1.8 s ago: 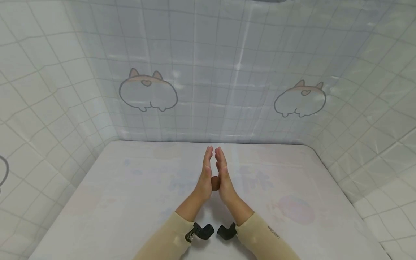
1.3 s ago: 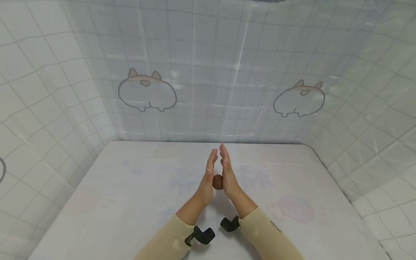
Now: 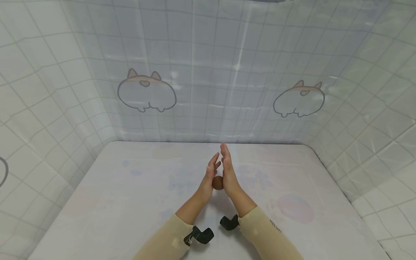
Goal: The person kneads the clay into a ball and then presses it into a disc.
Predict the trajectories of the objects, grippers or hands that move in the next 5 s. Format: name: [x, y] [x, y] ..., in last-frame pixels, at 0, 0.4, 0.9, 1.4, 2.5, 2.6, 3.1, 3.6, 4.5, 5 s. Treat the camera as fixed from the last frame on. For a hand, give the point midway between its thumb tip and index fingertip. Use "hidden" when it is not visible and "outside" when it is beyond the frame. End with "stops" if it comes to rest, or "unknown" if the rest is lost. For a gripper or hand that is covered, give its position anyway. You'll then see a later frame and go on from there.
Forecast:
right hand: [219, 150] [215, 154] [212, 160] [227, 150] [215, 158] [217, 156] [216, 155] [211, 160] stops

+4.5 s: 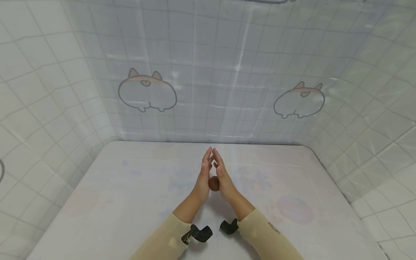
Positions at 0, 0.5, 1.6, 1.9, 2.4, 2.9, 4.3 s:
left hand: [201, 155] [202, 155] [200, 154] [204, 157] [212, 163] [200, 155] [198, 154]
right hand: [211, 158] [213, 159] [211, 160] [217, 158] [222, 154] [212, 163] [210, 160]

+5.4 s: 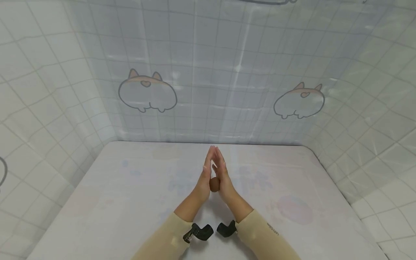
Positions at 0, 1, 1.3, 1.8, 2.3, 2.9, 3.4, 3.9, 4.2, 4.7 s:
right hand: [215, 154] [218, 153] [212, 156] [203, 164] [220, 153] [212, 158] [216, 160] [218, 157] [214, 159] [205, 157]

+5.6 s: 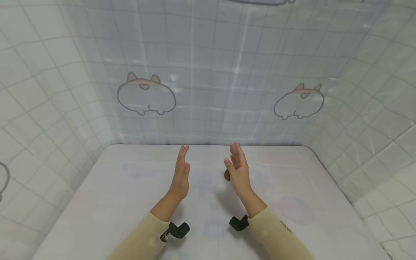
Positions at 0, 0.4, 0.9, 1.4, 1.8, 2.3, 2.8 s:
brown clay ball: [228, 175] [241, 170] [251, 169] hidden hidden hidden hidden
left hand: [181, 154] [177, 157] [174, 161] [169, 165] [171, 171] [174, 175] [173, 177]
right hand: [225, 151] [232, 150] [238, 153] [237, 159] [236, 166] [234, 173] [232, 173]

